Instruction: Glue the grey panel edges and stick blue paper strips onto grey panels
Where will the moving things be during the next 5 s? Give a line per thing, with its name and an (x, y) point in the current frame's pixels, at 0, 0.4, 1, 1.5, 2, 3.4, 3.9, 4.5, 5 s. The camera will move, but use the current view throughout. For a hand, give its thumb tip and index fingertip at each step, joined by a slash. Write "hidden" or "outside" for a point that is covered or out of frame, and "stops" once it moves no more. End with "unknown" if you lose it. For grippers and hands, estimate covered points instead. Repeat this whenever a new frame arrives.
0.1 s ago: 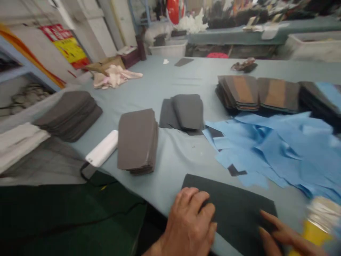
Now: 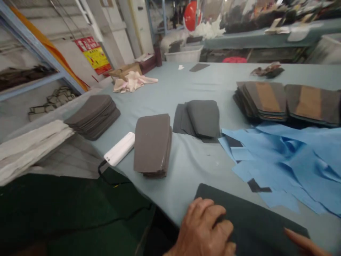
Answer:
yellow-handled glue brush: outside (305, 237) (227, 181) (276, 222) (288, 235) (230, 228) (207, 227) (216, 155) (201, 141)
dark green-grey fabric panel: (250, 222) (219, 205) stops
left hand: (232, 237)/(229, 226) (188, 207)/(191, 196) (186, 180)/(200, 179) (216, 216)/(221, 220) (219, 227)/(231, 232) (181, 226)/(185, 236) (140, 210)/(143, 229) (110, 170)/(104, 158) (144, 152)/(151, 144)

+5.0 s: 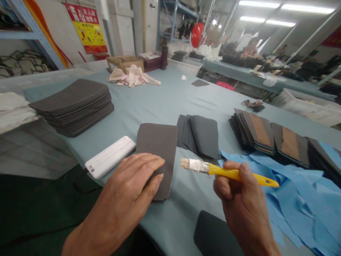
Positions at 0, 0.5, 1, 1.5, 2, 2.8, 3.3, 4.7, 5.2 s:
yellow-handled glue brush: (228, 173) (279, 209) (296, 246) (216, 178) (204, 149) (205, 163) hidden (199, 166) (197, 156)
left hand: (159, 175)/(166, 165) (179, 222)/(187, 204) (177, 203)/(185, 191) (159, 173)/(165, 163) (158, 171)/(164, 162) (155, 173)/(164, 164) (150, 170)/(162, 156) (148, 172)/(159, 156) (148, 173)/(158, 156)
right hand: (245, 160)/(222, 166) (313, 202)/(271, 202) (319, 235)/(276, 229) (216, 180)/(205, 182) (212, 146)/(201, 146) (212, 160)/(202, 162) unknown

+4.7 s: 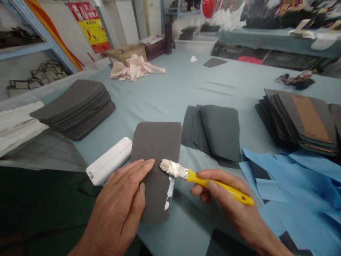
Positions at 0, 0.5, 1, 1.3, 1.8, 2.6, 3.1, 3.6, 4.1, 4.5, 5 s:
yellow-handled glue brush: (207, 183) (205, 166) (209, 171) (207, 158) (199, 154) (210, 134) (218, 128) (224, 160) outside outside (203, 176)
left hand: (141, 187)/(154, 166) (141, 188)/(154, 165) (140, 189)/(153, 167) (139, 191)/(152, 167) (137, 191)/(152, 167) (137, 192)/(151, 168) (141, 189)/(154, 167) (140, 187)/(154, 166) (140, 188)/(155, 167) (141, 189)/(158, 173) (171, 202)/(167, 170)
right hand: (206, 180)/(196, 177) (204, 164)/(197, 160) (205, 173)/(196, 170) (205, 160)/(196, 156) (203, 162)/(188, 155) (206, 138)/(197, 136) (215, 112)/(210, 124) (207, 141)/(206, 157) (208, 222)/(208, 250) (232, 243)/outside (189, 151)/(190, 162)

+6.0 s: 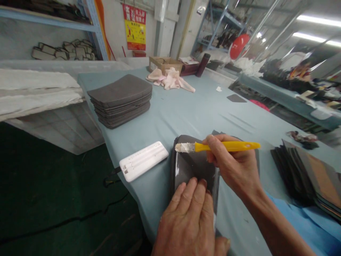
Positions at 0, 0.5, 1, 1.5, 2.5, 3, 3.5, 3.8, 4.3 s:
yellow-handled glue brush: (216, 146) (223, 133) (220, 141) (221, 130) (319, 180) (284, 229) (243, 211) (261, 219) outside
left hand: (234, 230)/(211, 193) (230, 232)/(211, 193) (234, 231)/(212, 193) (230, 231)/(213, 193) (226, 218)/(213, 199) (226, 149)/(210, 167) (223, 149)/(209, 166) stops
right hand: (206, 133)/(204, 149) (214, 121)/(209, 132) (208, 125)/(204, 143) (212, 119)/(206, 133) (309, 151)/(293, 167) (266, 194)/(249, 212) (218, 181)/(216, 214) (228, 184)/(221, 212) (246, 217)/(232, 241)

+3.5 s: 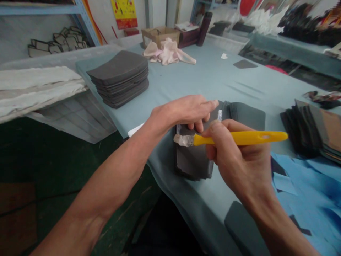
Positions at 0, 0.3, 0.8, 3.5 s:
yellow-handled glue brush: (228, 139) (241, 138) (259, 160) hidden
brown-grey tapered panel: (196, 144) (196, 144) (196, 144) outside
left hand: (218, 104)/(207, 125) (218, 105)/(207, 126) (217, 106)/(208, 125) outside/(300, 211)
right hand: (208, 122)/(206, 147) (215, 119)/(210, 143) (226, 134)/(217, 158) unknown

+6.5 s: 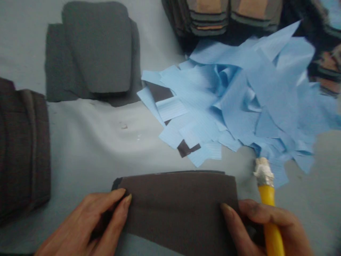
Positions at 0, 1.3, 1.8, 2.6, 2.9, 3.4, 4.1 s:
yellow-handled glue brush: hidden (265, 214) (263, 212) (280, 207) (247, 204) stops
brown-grey tapered panel: hidden (176, 204) (179, 202) (175, 209) (173, 213) (180, 220) (182, 211)

